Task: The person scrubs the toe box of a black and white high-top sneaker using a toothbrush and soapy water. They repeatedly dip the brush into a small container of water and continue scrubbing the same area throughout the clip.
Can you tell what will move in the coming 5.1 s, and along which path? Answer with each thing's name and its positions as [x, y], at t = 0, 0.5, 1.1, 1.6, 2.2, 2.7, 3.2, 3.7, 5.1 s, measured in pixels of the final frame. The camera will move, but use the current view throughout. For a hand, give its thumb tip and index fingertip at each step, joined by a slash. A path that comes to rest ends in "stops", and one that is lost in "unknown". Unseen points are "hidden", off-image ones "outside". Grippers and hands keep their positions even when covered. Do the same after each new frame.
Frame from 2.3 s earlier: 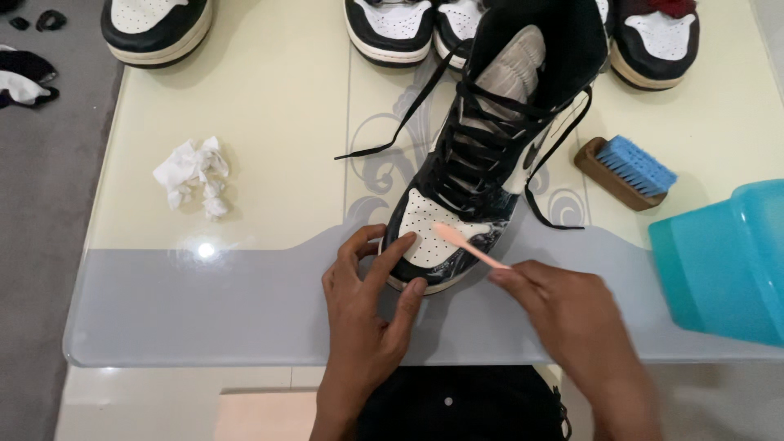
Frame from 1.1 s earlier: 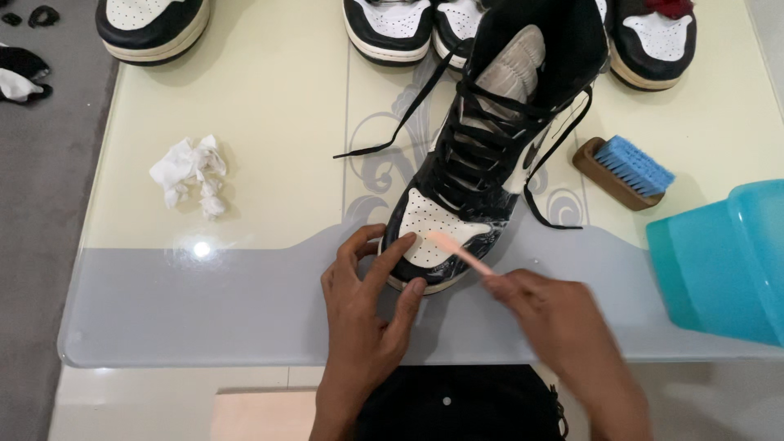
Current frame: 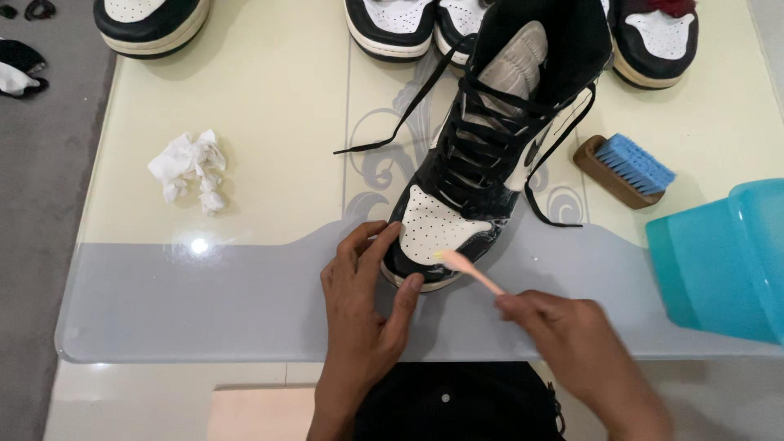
peach toothbrush: [489, 284] [482, 289] [500, 262] [496, 273] [508, 261] [490, 284] [467, 280] [466, 274] [505, 258]
right hand: [508, 307]/[496, 318] [501, 313]/[488, 315] [519, 288]/[512, 292] [512, 299]/[504, 298] [523, 279]/[516, 292] [502, 301]/[500, 319] [475, 297]/[480, 318] [471, 290]/[474, 313] [522, 279]/[516, 291]

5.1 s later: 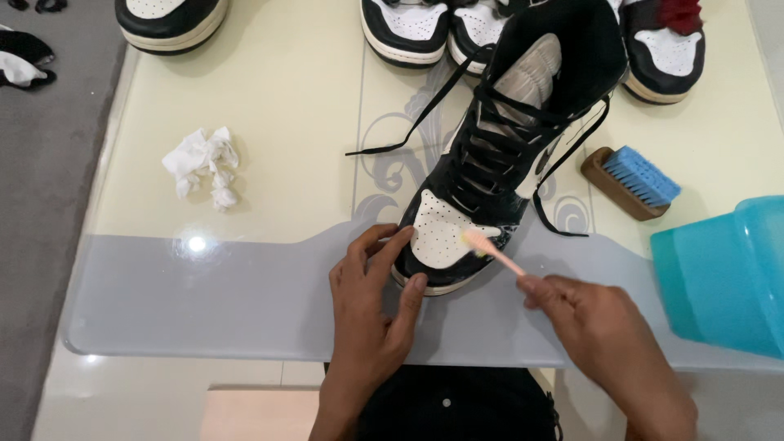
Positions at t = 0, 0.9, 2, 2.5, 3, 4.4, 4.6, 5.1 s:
peach toothbrush: [511, 265] [461, 262] [487, 250] [515, 265] [500, 277] [467, 253] [476, 278] [474, 260]
right hand: [528, 286]/[521, 297] [469, 275]/[462, 286] [500, 265]/[496, 277] [528, 282]/[524, 304] [515, 297]/[512, 313] [477, 268]/[477, 278] [489, 292]/[487, 310] [487, 276]/[499, 306]

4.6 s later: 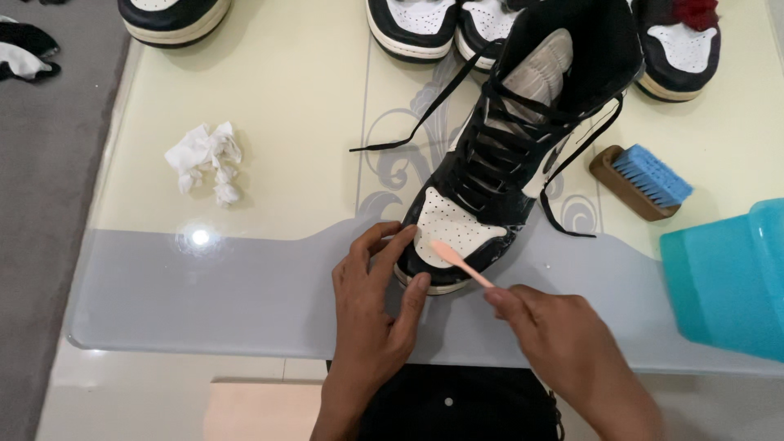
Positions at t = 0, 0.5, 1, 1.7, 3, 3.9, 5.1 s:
peach toothbrush: [480, 279] [479, 261] [511, 257] [486, 287] outside outside outside
left hand: [422, 274]/[413, 230] [425, 277]/[414, 231] [424, 276]/[414, 231] [424, 274]/[406, 226] outside outside outside
right hand: [493, 294]/[490, 311] [492, 278]/[503, 308] [524, 275]/[525, 298] [499, 303]/[500, 325] outside outside outside

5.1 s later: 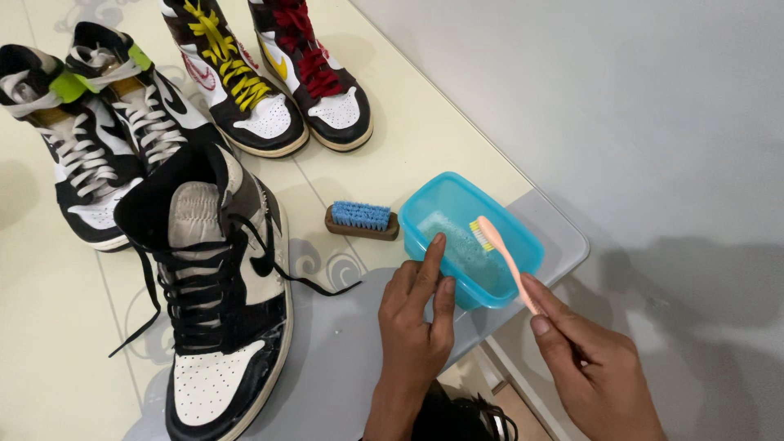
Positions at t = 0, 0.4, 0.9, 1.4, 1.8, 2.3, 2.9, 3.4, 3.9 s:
peach toothbrush: [517, 277] [516, 277] [517, 278] [515, 279] [518, 276] [474, 309] [223, 375] [231, 366] [233, 372]
left hand: [448, 281]/[438, 241] [448, 282]/[439, 242] [448, 282]/[440, 243] [447, 283]/[441, 242] [445, 284]/[438, 244] [291, 380]/[291, 340] outside/[113, 411] outside/[128, 415] outside/[135, 417]
right hand: [539, 327]/[529, 279] [538, 326]/[528, 279] [538, 327]/[530, 279] [538, 329]/[529, 281] [542, 327]/[529, 282] [481, 355]/[484, 313] [274, 401]/[222, 362] [287, 395]/[234, 363] [288, 397]/[238, 368]

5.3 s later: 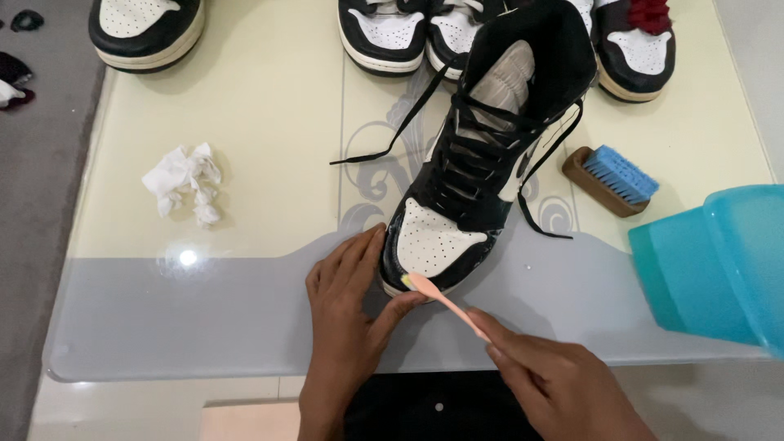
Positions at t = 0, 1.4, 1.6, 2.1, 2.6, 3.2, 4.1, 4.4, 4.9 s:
peach toothbrush: [463, 316] [476, 261] [460, 247] [463, 297] [426, 290] [450, 297] [482, 252] [480, 252] [453, 276]
right hand: [497, 354]/[468, 307] [505, 314]/[491, 260] [494, 296]/[475, 248] [490, 333]/[471, 286] [456, 326]/[431, 279] [473, 331]/[454, 282] [502, 286]/[498, 256] [504, 287]/[501, 268] [467, 300]/[460, 291]

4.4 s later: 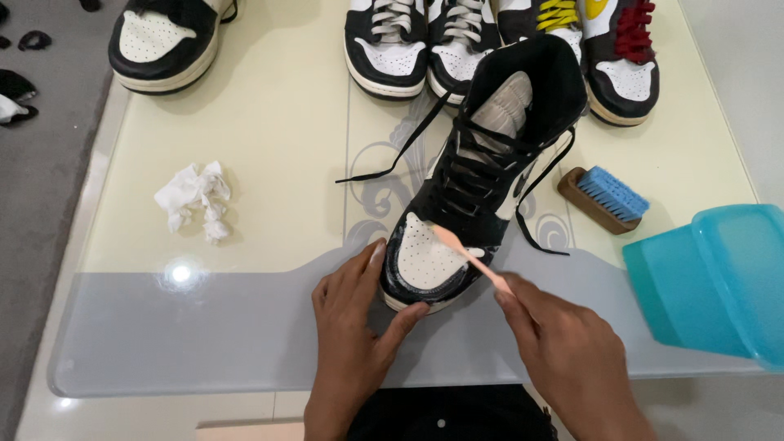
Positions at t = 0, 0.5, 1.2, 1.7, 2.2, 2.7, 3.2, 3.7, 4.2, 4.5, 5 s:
peach toothbrush: [481, 267] [455, 291] [452, 288] [430, 294] [451, 294] [479, 275] [459, 303] [433, 304] [434, 289] [469, 268] [461, 278]
right hand: [505, 301]/[502, 283] [469, 314]/[462, 306] [482, 322]/[466, 274] [455, 331]/[430, 281] [478, 323]/[462, 289] [510, 322]/[488, 263] [483, 335]/[463, 285] [459, 341]/[431, 287] [459, 329]/[435, 274] [487, 308]/[475, 248] [483, 328]/[459, 268]

